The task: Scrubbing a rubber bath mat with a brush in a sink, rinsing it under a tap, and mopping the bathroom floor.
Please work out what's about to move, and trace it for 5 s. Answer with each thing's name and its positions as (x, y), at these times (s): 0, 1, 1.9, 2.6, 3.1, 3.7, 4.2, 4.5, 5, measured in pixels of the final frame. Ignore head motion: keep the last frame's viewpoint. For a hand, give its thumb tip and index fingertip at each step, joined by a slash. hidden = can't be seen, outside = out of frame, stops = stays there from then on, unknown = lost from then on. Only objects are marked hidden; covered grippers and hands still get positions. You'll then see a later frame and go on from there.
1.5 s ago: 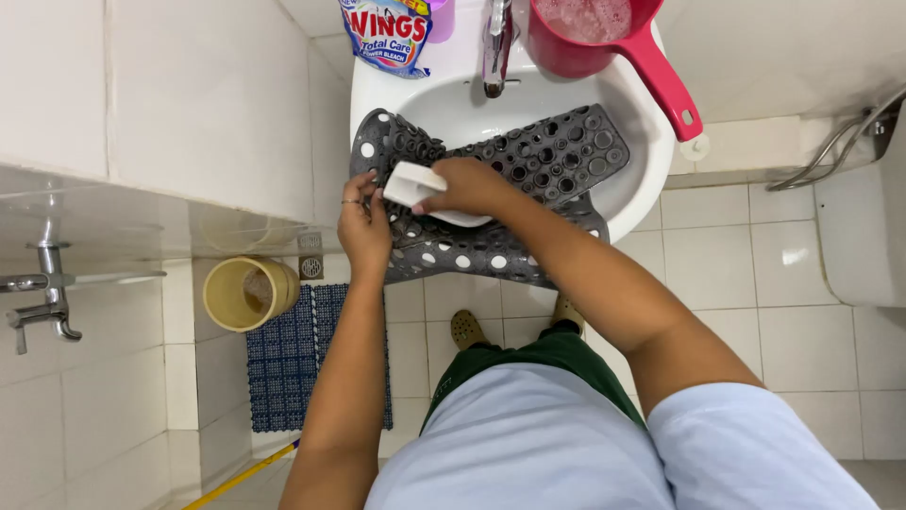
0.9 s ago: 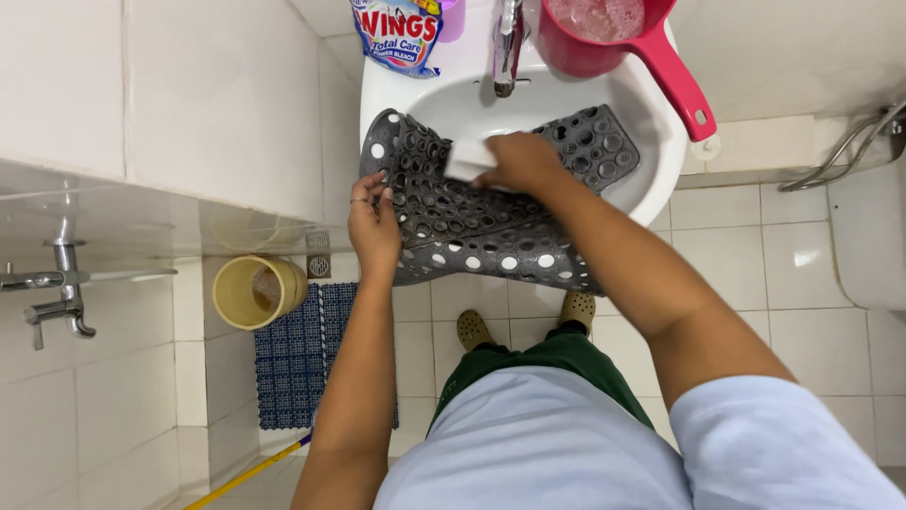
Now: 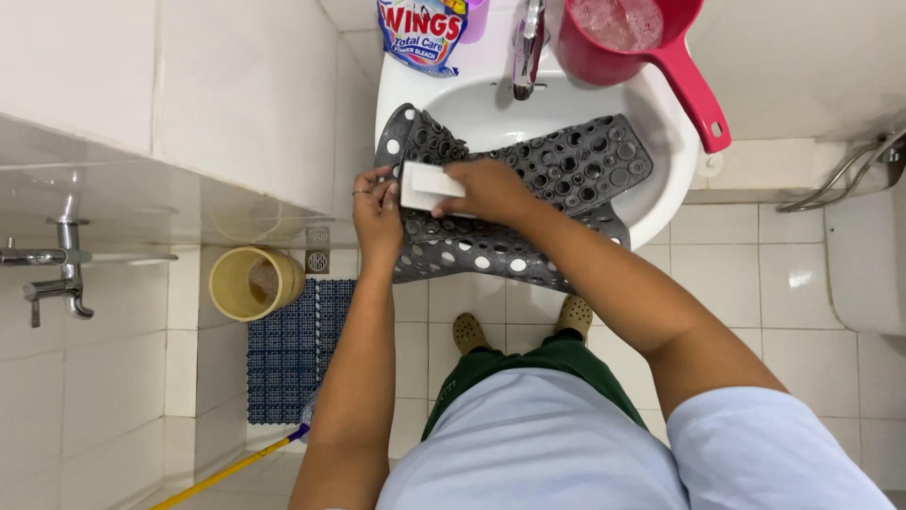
white scrub brush: (439, 188) (449, 167) (445, 186) (521, 178) (518, 176) (446, 216) (475, 211) (454, 204) (466, 208)
right hand: (438, 216)/(453, 186) (441, 192)/(454, 168) (433, 203)/(456, 182) (523, 201)/(533, 173) (512, 201)/(530, 175) (455, 245)/(462, 206) (477, 239)/(489, 208) (467, 216)/(480, 192) (466, 230)/(471, 206)

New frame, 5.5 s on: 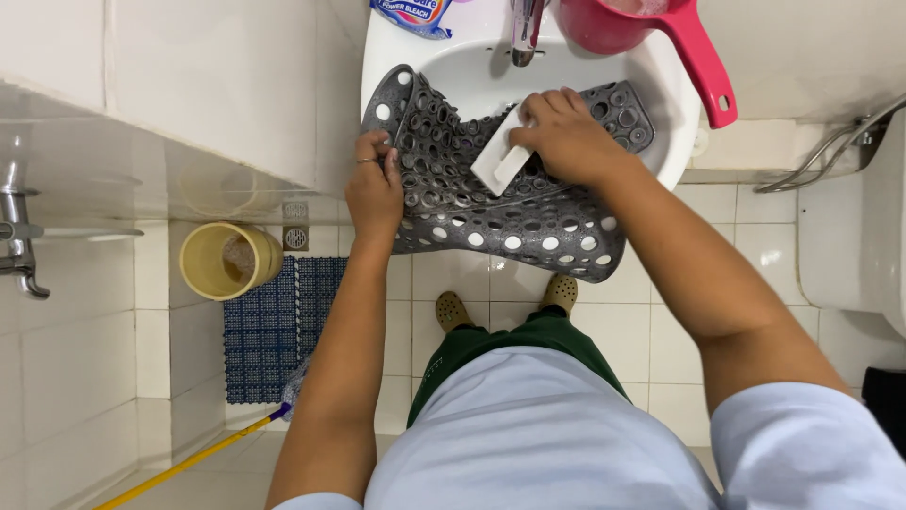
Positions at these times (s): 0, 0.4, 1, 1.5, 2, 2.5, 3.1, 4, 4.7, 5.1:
gray perforated rubber bath mat: (488, 195) (481, 189) (479, 193) (491, 184) (480, 178) (475, 188) (475, 189) (478, 191) (475, 188) (471, 194)
white scrub brush: (505, 152) (524, 152) (446, 146) (422, 172) (409, 117) (407, 142) (402, 133) (405, 152) (415, 129) (392, 133)
left hand: (391, 151)/(381, 138) (414, 170)/(405, 175) (396, 184)/(397, 149) (391, 186)/(386, 158) (391, 182)/(376, 171) (390, 189)/(392, 185) (391, 187)/(398, 186) (391, 188)/(398, 184) (389, 186)/(392, 189) (389, 186)/(381, 178)
right hand: (539, 154)/(513, 148) (525, 135)/(553, 126) (433, 133)/(450, 116) (414, 186)/(426, 153) (398, 138)/(412, 110) (397, 163)/(410, 134) (388, 159)/(400, 133) (393, 165)/(404, 143) (395, 153)/(414, 134) (374, 165)/(389, 141)

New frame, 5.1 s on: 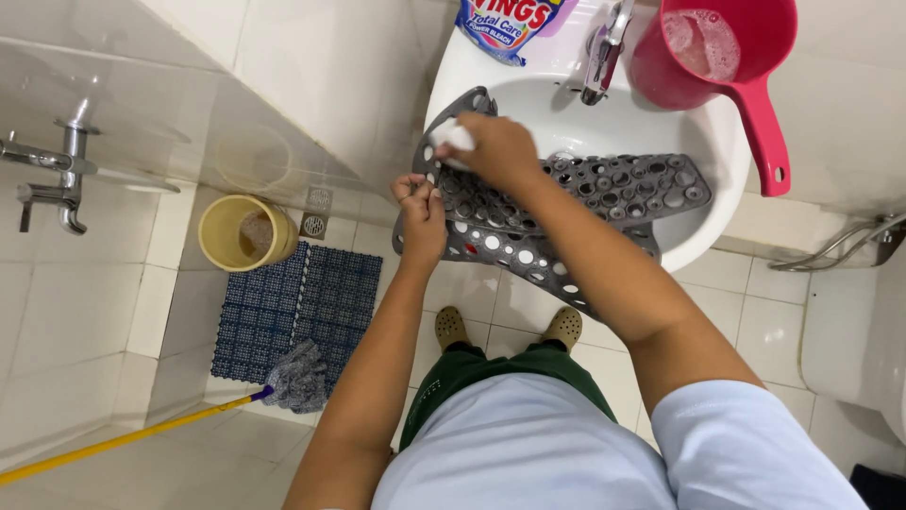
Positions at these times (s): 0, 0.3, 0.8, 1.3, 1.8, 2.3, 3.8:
gray perforated rubber bath mat: (512, 213) (515, 211) (522, 219) (530, 225) (532, 225) (530, 228) (551, 218)
white scrub brush: (454, 140) (460, 140) (498, 189) (489, 199) (491, 202) (533, 189) (669, 207)
left hand: (436, 190)/(430, 181) (439, 187)/(439, 186) (438, 192)/(427, 181) (448, 197)/(440, 183) (454, 197)/(475, 178) (502, 211)/(508, 170) (514, 198)/(524, 187)
right hand: (431, 167)/(449, 147) (442, 158)/(459, 139) (478, 201)/(488, 183) (472, 215)/(486, 188) (484, 208)/(501, 190) (516, 202)/(533, 179) (651, 241)/(656, 195)

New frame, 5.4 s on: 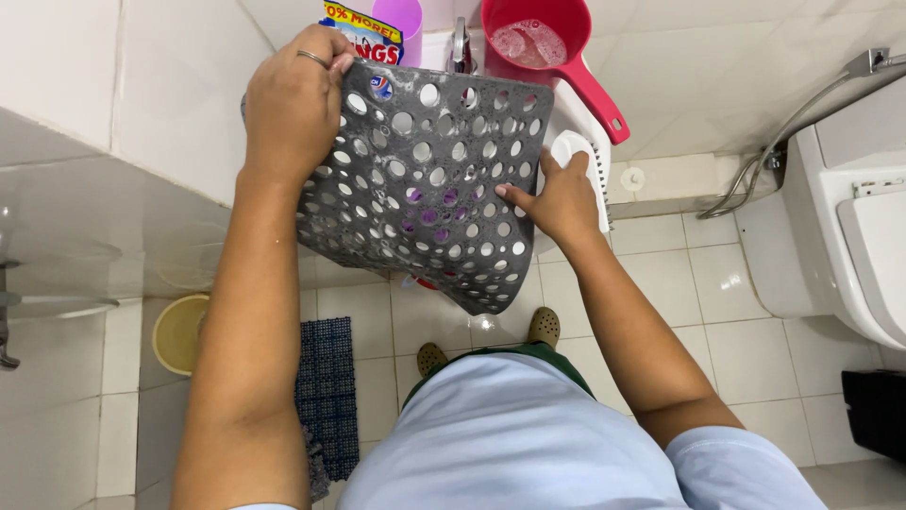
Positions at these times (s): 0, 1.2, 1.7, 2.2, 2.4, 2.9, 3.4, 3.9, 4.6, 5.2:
gray perforated rubber bath mat: (418, 177) (455, 161) (499, 168) (466, 158) (463, 152) (432, 162) (397, 146) (425, 247) (431, 211) (432, 202)
white scrub brush: (580, 170) (574, 91) (625, 20) outside outside outside (844, 15) (652, 177) (602, 200) (442, 204)
left hand: (342, 56)/(339, 57) (296, 91)/(255, 52) (403, 232)/(361, 165) (378, 213)/(352, 189) (367, 171)/(326, 169) (284, 3)/outside (287, 199)/(263, 212) (340, 292)/(294, 282) (333, 246)/(353, 198) (365, 224)/(399, 196)
right hand: (499, 198)/(550, 146) outside unknown

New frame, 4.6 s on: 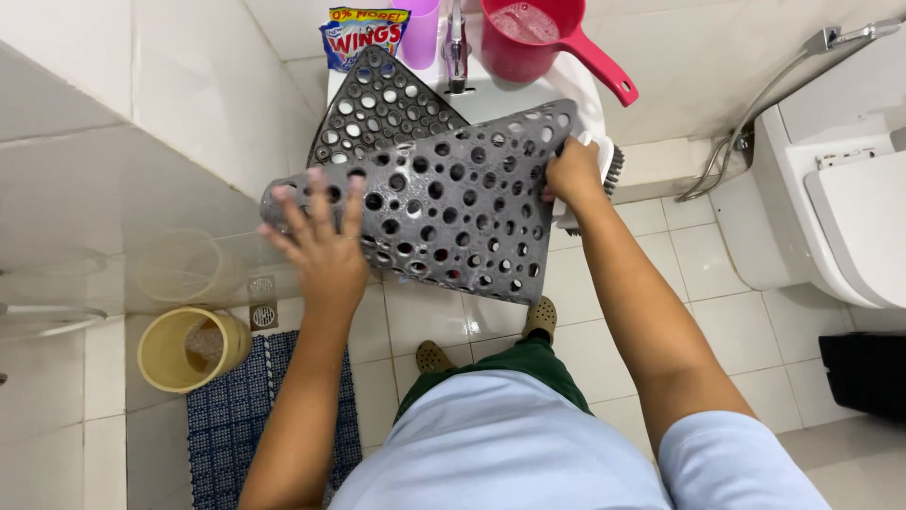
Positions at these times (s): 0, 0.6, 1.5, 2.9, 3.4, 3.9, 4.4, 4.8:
gray perforated rubber bath mat: (439, 191) (436, 185) (431, 187) (443, 172) (443, 172) (443, 172) (424, 190) (421, 193)
white scrub brush: (597, 177) (450, 181) (481, 142) outside (549, 23) (533, 25) stops
pink-red plastic water dipper: (532, 31) (532, 31) (532, 31) (708, 25) (680, 100) (599, 108) (530, 116) (524, 120)
left hand: (340, 234)/(360, 182) (368, 213)/(400, 184) (428, 212)/(426, 178) (518, 9)/outside (517, 34)/(523, 17) (500, 94)/(498, 68) (505, 197)/(475, 154) (484, 163)/(454, 128)
right hand: (555, 159)/(556, 154) (452, 204)/(430, 161) (474, 157)/(477, 127) (723, 117)/(732, 126) (713, 193)/(710, 197) (638, 195)/(648, 197) (557, 201)/(571, 196) (550, 207)/(569, 197)

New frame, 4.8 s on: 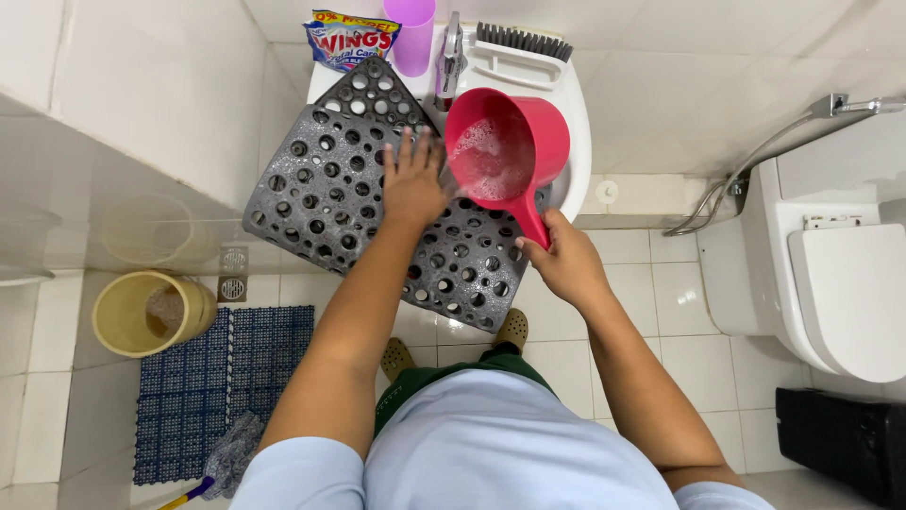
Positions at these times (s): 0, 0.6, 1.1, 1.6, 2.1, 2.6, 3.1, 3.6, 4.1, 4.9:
gray perforated rubber bath mat: (389, 205) (392, 209) (392, 209) (391, 202) (390, 197) (382, 197) (413, 236) (450, 325) outside outside
pink-red plastic water dipper: (504, 149) (491, 114) (474, 79) (489, 102) (539, 125) (554, 150) (594, 144) (660, 110) (398, 231) (217, 431)
left hand: (464, 180)/(440, 138) (440, 183)/(422, 135) (454, 204)/(441, 151) (484, 215)/(471, 167) (474, 259)/(461, 191) (412, 285)/(425, 228) (417, 261)/(429, 249) (440, 292)/(448, 281) (300, 459)/(283, 422) (278, 470)/(258, 453)
right hand: (518, 242)/(539, 234) (500, 217)/(525, 205) (490, 190)/(513, 178) (514, 215)/(531, 202) (540, 236)/(558, 235) (517, 247)/(531, 235) (543, 259)/(552, 248) (591, 253)/(601, 235) (442, 343)/(446, 317) (304, 454)/(306, 433)

